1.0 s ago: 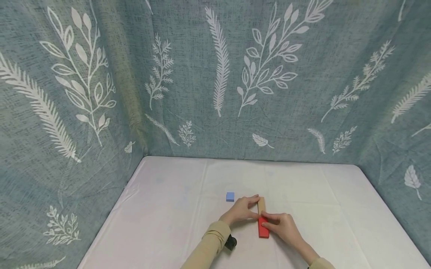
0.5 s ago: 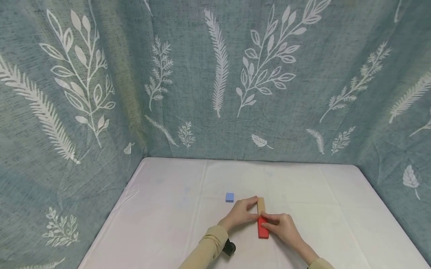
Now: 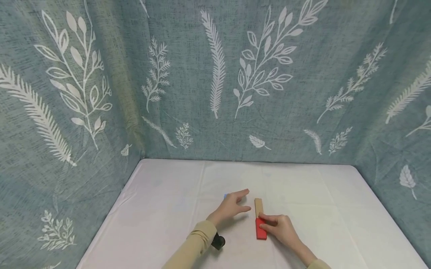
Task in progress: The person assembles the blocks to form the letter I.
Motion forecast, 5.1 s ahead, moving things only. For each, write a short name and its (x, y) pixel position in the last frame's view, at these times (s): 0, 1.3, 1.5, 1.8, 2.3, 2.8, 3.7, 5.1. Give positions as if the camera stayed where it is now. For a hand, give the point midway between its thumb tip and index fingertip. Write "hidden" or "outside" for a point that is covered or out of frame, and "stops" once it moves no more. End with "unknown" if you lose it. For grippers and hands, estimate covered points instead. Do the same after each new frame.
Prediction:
left hand: (241, 197) (220, 184) (218, 186) (219, 187) (219, 193) stops

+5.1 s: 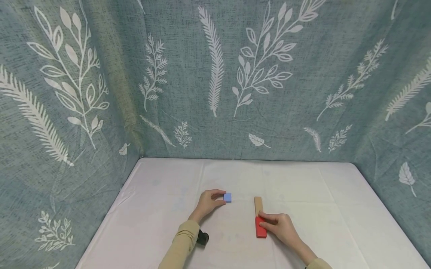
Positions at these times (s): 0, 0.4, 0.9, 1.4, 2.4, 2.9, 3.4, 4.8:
small blue cube block: (227, 197) (228, 198) (232, 186) (240, 178) (253, 180) (257, 183) (258, 186) (257, 189)
left hand: (218, 195) (218, 196) (222, 184) (229, 176) (242, 177) (245, 180) (246, 183) (246, 186)

